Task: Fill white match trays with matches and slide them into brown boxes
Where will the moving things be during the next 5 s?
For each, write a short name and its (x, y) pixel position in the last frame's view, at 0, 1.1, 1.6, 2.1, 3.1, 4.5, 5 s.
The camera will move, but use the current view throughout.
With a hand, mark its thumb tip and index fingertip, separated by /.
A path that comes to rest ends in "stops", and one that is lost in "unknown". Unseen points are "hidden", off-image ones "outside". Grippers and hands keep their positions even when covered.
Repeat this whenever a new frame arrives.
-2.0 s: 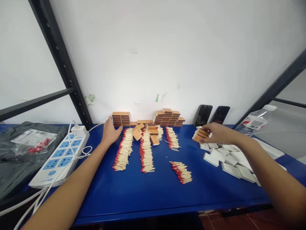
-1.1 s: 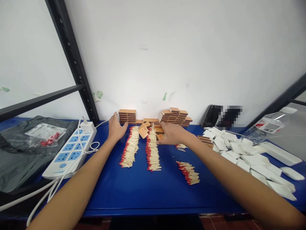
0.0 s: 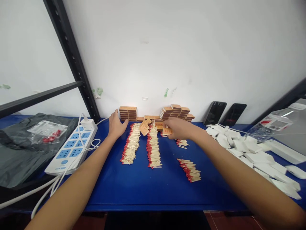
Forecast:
brown matchbox: (167, 131) (163, 129) (164, 129) (161, 124) hidden hidden hidden
right hand: (170, 135)/(166, 130) (159, 133)/(159, 126) (159, 133)/(161, 127) (158, 128)/(157, 119) (160, 130)/(158, 123) (153, 118)/(149, 110) (153, 117)/(151, 116)

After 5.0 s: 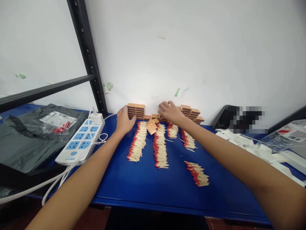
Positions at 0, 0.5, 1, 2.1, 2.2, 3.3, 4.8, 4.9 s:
brown matchbox: (152, 127) (151, 130) (150, 129) (155, 109) (154, 109) hidden hidden hidden
right hand: (161, 116)/(159, 115) (148, 123)/(151, 121) (150, 135)/(151, 124) (156, 114)/(155, 108) (155, 113)/(154, 108) (151, 117)/(152, 110) (159, 112)/(158, 112) (159, 110)/(158, 111)

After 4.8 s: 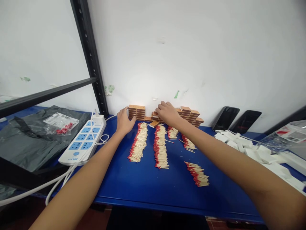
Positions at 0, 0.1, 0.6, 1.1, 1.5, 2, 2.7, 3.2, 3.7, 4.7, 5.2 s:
right hand: (159, 113)/(158, 113) (159, 112)/(159, 112) (154, 112)/(153, 112) (153, 118)/(155, 112) (157, 118)/(155, 115) (157, 111)/(156, 111) (156, 116)/(154, 116) (156, 115)/(153, 112) (155, 119)/(155, 112) (156, 112)/(154, 107) (154, 116)/(151, 116)

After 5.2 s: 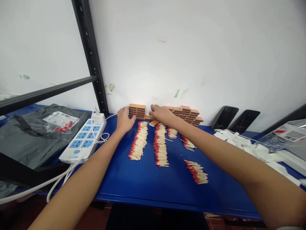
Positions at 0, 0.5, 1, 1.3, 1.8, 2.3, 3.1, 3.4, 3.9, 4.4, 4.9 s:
brown matchbox: (154, 123) (154, 123) (153, 123) (158, 105) (158, 108) stops
white match tray: hidden hidden hidden hidden hidden (229, 164) (229, 164) (229, 153) (168, 133) (162, 127) (162, 128)
red-tipped matchstick: hidden hidden hidden hidden hidden (170, 138) (170, 138) (170, 138) (170, 138) (170, 138) (178, 145)
left hand: (134, 115)/(131, 107) (134, 115)/(131, 107) (133, 115)/(131, 107) (134, 115)/(131, 107) (134, 115)/(131, 107) (147, 113)/(148, 110) (160, 127)/(167, 123) (162, 129)/(167, 126) (169, 139)/(170, 129) (162, 131)/(164, 122) (162, 131)/(163, 124)
right hand: (154, 115)/(151, 115) (155, 119)/(153, 119) (156, 120)/(153, 120) (160, 107)/(159, 106) (161, 107)/(157, 105) (204, 122)/(203, 124) (228, 156)/(228, 151) (227, 156)/(222, 150) (177, 139)/(176, 135) (171, 138)/(173, 138) (180, 133)/(174, 131)

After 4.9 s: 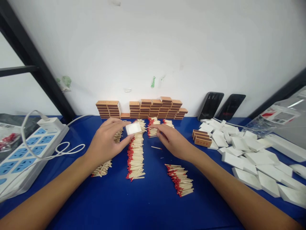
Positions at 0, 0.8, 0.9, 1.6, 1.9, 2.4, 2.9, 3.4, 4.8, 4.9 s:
white match tray: (133, 129) (135, 126) (134, 127) (137, 131) (137, 132) (138, 132) (142, 136) (140, 134) stops
red-tipped matchstick: (156, 148) (154, 128) (155, 135) (155, 137) (154, 137) (154, 138) (144, 137) (141, 136) stops
left hand: (132, 134)/(133, 124) (132, 132)/(134, 121) (132, 134)/(134, 122) (134, 136)/(136, 126) (134, 137)/(138, 127) (135, 138)/(138, 128) (140, 142)/(140, 130) (139, 140)/(139, 128) (136, 137)/(137, 128) (136, 137)/(137, 128)
right hand: (157, 133)/(151, 131) (156, 129)/(151, 130) (154, 130)/(153, 133) (157, 137)/(157, 138) (157, 136)/(157, 137) (157, 137)/(158, 139) (149, 135)/(151, 137) (154, 132)/(153, 132) (155, 134)/(155, 136) (155, 134)/(155, 136)

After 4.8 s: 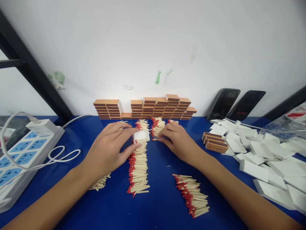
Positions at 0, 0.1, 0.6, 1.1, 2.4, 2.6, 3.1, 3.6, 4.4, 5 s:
red-tipped matchstick: hidden hidden hidden hidden (148, 148) (151, 149) (157, 146) stops
right hand: (160, 137)/(159, 139) (160, 138)/(159, 139) (159, 138)/(159, 140) (158, 136)/(159, 138) (153, 146)/(150, 147) (155, 147)/(156, 149) (163, 147)/(167, 150) (162, 146)/(166, 150) (160, 146)/(161, 148) (158, 138)/(160, 142)

